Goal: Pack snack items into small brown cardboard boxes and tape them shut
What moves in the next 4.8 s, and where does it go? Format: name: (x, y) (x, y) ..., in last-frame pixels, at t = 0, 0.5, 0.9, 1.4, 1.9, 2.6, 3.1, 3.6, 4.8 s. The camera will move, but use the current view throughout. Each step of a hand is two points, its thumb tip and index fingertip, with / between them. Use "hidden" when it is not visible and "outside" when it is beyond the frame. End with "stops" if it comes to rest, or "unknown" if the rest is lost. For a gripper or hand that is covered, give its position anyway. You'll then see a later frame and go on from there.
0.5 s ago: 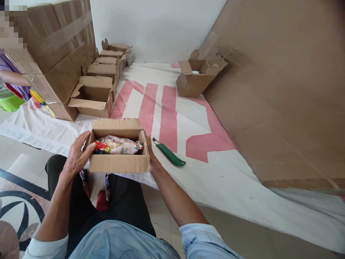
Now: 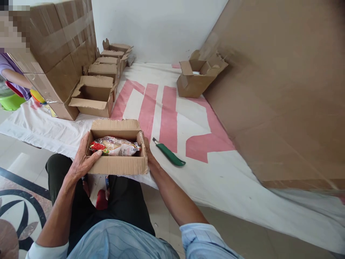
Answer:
small open brown cardboard box: (117, 150) (115, 148) (114, 149) (114, 148) (114, 147) (113, 150) (107, 163) stops
red and clear rice cracker bag: (115, 147) (114, 147) (113, 148) (111, 147) (110, 147) (113, 114) (106, 120) (108, 109) (125, 110)
left hand: (101, 150)/(90, 130) (103, 161)/(92, 131) (104, 162)/(93, 132) (104, 163)/(94, 132) (105, 162)/(93, 132) (100, 158)/(92, 130) (94, 144)/(95, 118) (113, 125)/(102, 115) (107, 136)/(102, 133)

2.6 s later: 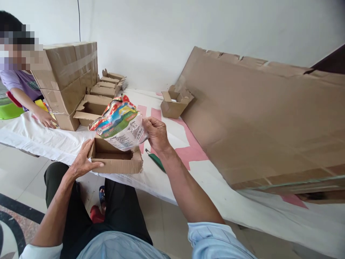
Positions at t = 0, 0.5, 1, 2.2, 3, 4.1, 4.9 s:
small open brown cardboard box: (115, 156) (120, 162) stops
red and clear rice cracker bag: (119, 124) (114, 129) (117, 120) (130, 122) (134, 119) (126, 124) (117, 132)
left hand: (104, 164)/(96, 139) (108, 145)/(104, 126) (123, 131)/(112, 124) (113, 142)/(108, 141) (112, 137)/(108, 138) (105, 135)/(103, 130) (107, 118)/(104, 119)
right hand: (140, 119)/(140, 127) (135, 124)/(135, 132) (114, 145)/(125, 120) (140, 130)/(133, 126) (143, 126)/(136, 123) (136, 128)/(133, 124) (138, 110)/(137, 117)

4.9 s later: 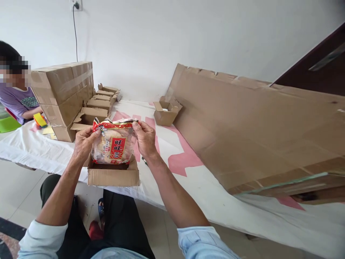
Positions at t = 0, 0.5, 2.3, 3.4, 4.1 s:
red and clear rice cracker bag: (113, 142) (113, 143) (108, 129) (110, 113) (110, 124)
left hand: (103, 130)/(101, 130) (99, 128)/(97, 129) (105, 136)/(103, 131) (104, 129)/(98, 117) (105, 138)/(103, 131)
right hand: (132, 122)/(131, 128) (136, 117)/(133, 131) (119, 126)/(116, 132) (126, 120)/(120, 121) (120, 133)/(118, 127)

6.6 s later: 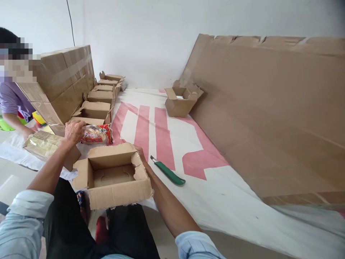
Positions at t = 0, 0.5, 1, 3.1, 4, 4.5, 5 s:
small open brown cardboard box: hidden hidden (113, 177) (118, 177) (109, 145) (90, 129) (88, 127)
red and clear rice cracker bag: (95, 135) (93, 133) (95, 128) (111, 121) stops
left hand: (82, 129)/(86, 127) (93, 142)/(91, 132) (102, 136)/(92, 122) (105, 188)/(96, 159) (96, 191)/(90, 172) (95, 196)/(90, 180) (40, 162)/(27, 154)

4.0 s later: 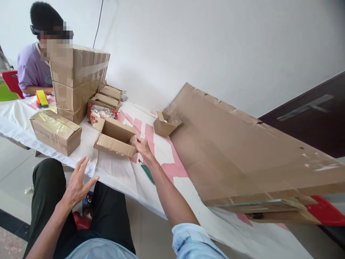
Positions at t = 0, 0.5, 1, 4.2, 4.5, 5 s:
small open brown cardboard box: (116, 137) (97, 121) (99, 118) stops
small cardboard box with yellowish tape: (56, 132) (56, 132) (56, 132) (112, 159) stops
left hand: (95, 175)/(91, 158) (92, 180)/(89, 165) (46, 136)/(32, 125) (99, 153)/(99, 147) (97, 150)/(96, 146) (96, 150)/(95, 145)
right hand: (133, 139)/(133, 143) (111, 126)/(111, 125) (110, 130)/(112, 128) (124, 153)/(123, 158) (128, 157)/(124, 159) (137, 166)/(135, 163)

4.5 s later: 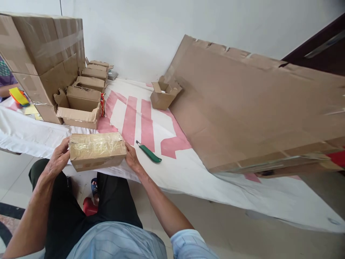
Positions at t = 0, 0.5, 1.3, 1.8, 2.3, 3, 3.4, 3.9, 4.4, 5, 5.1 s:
small cardboard box with yellowish tape: (98, 150) (96, 150) (97, 155) (97, 156) (97, 155) (95, 156) (94, 157) (96, 155) (101, 155) (100, 153) (103, 154)
green utility knife: (149, 153) (152, 154) (143, 145) (128, 146) (126, 146) (108, 148) (105, 146) (107, 145) (129, 136) (156, 125) (148, 137)
left hand: (80, 147)/(82, 141) (78, 147)/(80, 141) (76, 155)/(80, 150) (78, 158)/(80, 151) (79, 158)/(81, 147) (80, 158)/(82, 151) (81, 158)/(83, 151) (78, 155)/(84, 149) (78, 154)/(83, 151) (86, 154)/(87, 148) (87, 155)/(89, 148)
right hand: (120, 145)/(117, 146) (133, 150)/(132, 147) (144, 142)/(142, 149) (125, 149)/(124, 151) (124, 149)/(121, 149) (107, 149)/(101, 150) (104, 146)/(106, 150) (104, 147)/(107, 147) unknown

